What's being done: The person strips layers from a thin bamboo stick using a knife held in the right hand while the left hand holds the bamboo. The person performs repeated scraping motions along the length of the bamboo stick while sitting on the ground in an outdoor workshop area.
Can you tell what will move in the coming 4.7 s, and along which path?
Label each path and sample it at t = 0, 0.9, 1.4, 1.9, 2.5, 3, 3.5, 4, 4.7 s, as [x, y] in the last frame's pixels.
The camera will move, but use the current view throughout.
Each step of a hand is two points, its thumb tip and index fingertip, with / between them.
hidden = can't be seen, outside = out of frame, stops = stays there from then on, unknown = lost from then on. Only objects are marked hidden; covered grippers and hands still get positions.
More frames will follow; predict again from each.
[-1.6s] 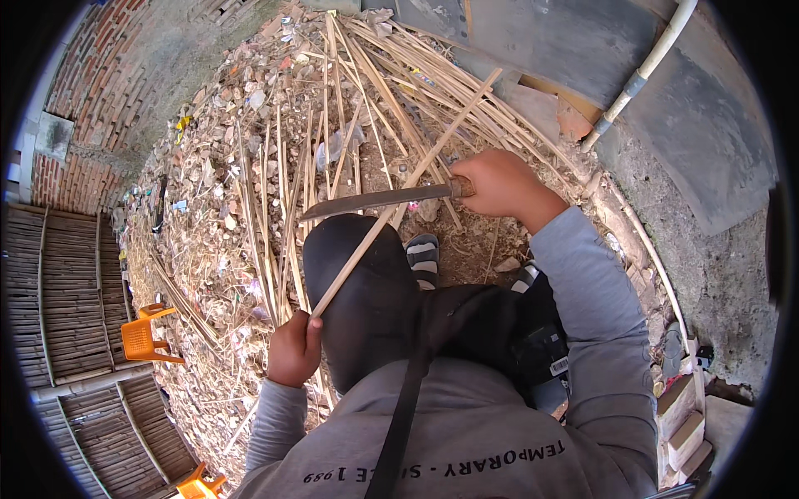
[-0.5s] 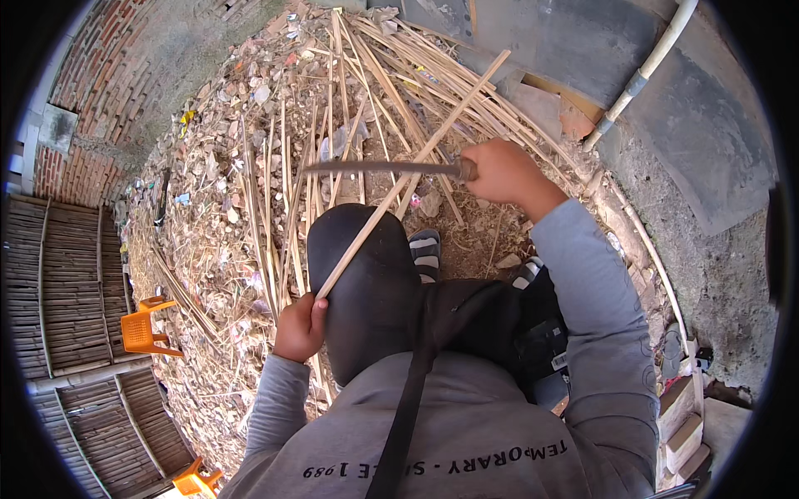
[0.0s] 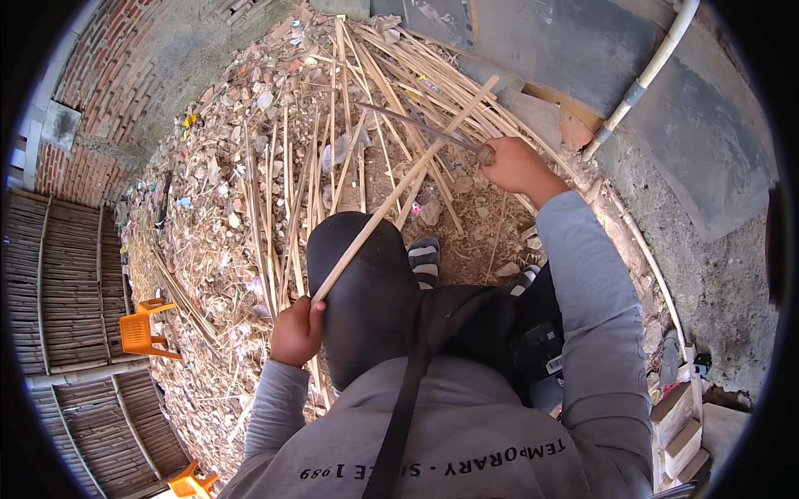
long knife with wooden handle: [424, 126] [401, 141] [397, 154] [419, 129] [452, 114] [441, 106] [386, 177] [381, 195] [406, 142]
thin bamboo strip: [370, 228] [366, 224] [368, 229] [372, 222] [372, 233] [362, 223] [365, 228] [379, 243] [375, 237]
right hand: [483, 169]/[486, 158] [471, 182]/[474, 168] [472, 183]/[475, 170] [486, 181]/[484, 169] [506, 160]/[505, 142] [495, 157]/[494, 138] [469, 195]/[465, 178] [461, 208]/[457, 190] [472, 180]/[471, 165]

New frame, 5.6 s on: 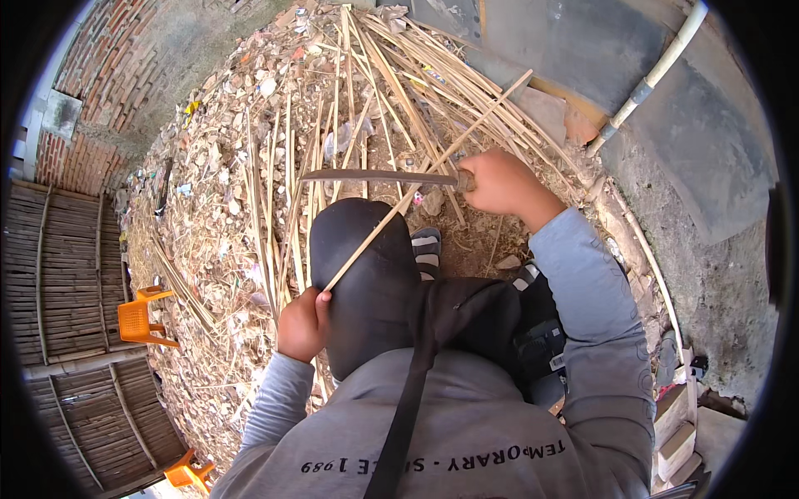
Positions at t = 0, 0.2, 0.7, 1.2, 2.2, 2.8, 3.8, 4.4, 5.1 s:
long knife with wooden handle: [390, 176] [419, 127] [385, 169] [429, 120] [438, 119] [397, 154] [425, 122] [381, 186] [388, 189]
right hand: [470, 194]/[467, 171] [481, 177]/[481, 162] [464, 190]/[467, 171] [488, 169]/[486, 154] [496, 172]/[498, 157] [477, 181]/[475, 168] [485, 170]/[485, 158] [460, 205]/[465, 190] [462, 192]/[471, 175]

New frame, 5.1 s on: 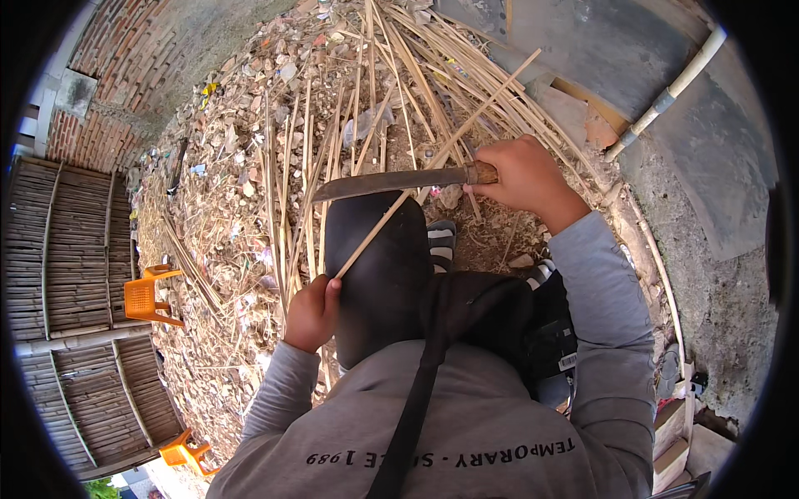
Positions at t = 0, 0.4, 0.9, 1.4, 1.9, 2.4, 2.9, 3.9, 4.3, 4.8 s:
long knife with wooden handle: [404, 180] [409, 177] [406, 170] [395, 179] [465, 100] [443, 100] [423, 120] [414, 108] [394, 144] [404, 162]
thin bamboo strip: [392, 211] [393, 213] [393, 209] [390, 209] [393, 201] [392, 199] [353, 176] [256, 198] [281, 186] [297, 185]
left hand: [337, 279]/[327, 296] [341, 279]/[328, 297] [340, 277]/[328, 296] [335, 277]/[325, 294] [335, 270]/[326, 288] [331, 271]/[323, 289] [305, 261]/[302, 279] [260, 195]/[274, 182] [291, 182]/[307, 172] [326, 194]/[339, 189]
right hand: [478, 186]/[488, 170] [492, 188]/[496, 173] [493, 189]/[493, 176] [482, 184]/[477, 172] [504, 158]/[506, 147] [505, 159]/[502, 140] [501, 162]/[500, 142] [462, 174]/[467, 158] [455, 202]/[458, 186] [463, 208]/[468, 195]

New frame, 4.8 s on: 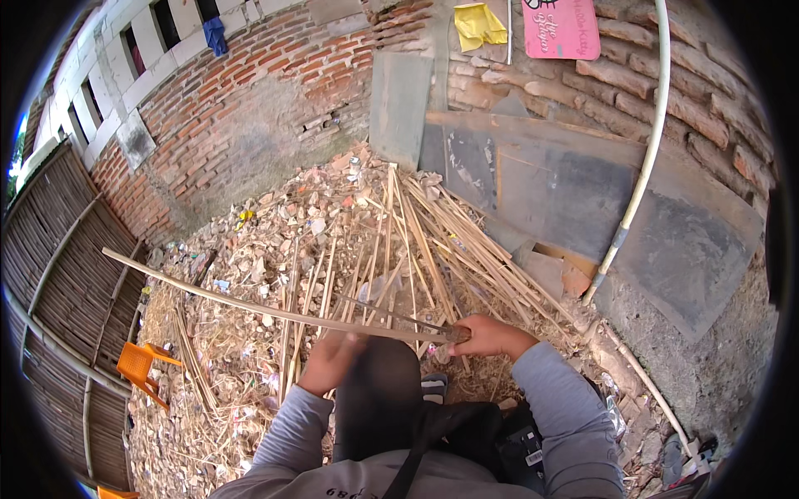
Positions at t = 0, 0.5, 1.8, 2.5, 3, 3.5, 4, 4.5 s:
long knife with wooden handle: [407, 319] [418, 312] [434, 293] [406, 314] [449, 276] [440, 294] [418, 307] [428, 296]
thin bamboo strip: [327, 323] [376, 341] [395, 344] stops
left hand: [349, 333]/[358, 332] [318, 355]/[303, 331] [342, 395]/[333, 405] [345, 395]/[334, 404] [346, 389]/[334, 401] stops
right hand: [449, 354]/[454, 346] [472, 341]/[472, 329] [474, 328]/[477, 316] [466, 331]/[467, 326] [485, 317]/[488, 308] [485, 328]/[490, 313] [471, 334]/[476, 321] [476, 329]/[480, 318]

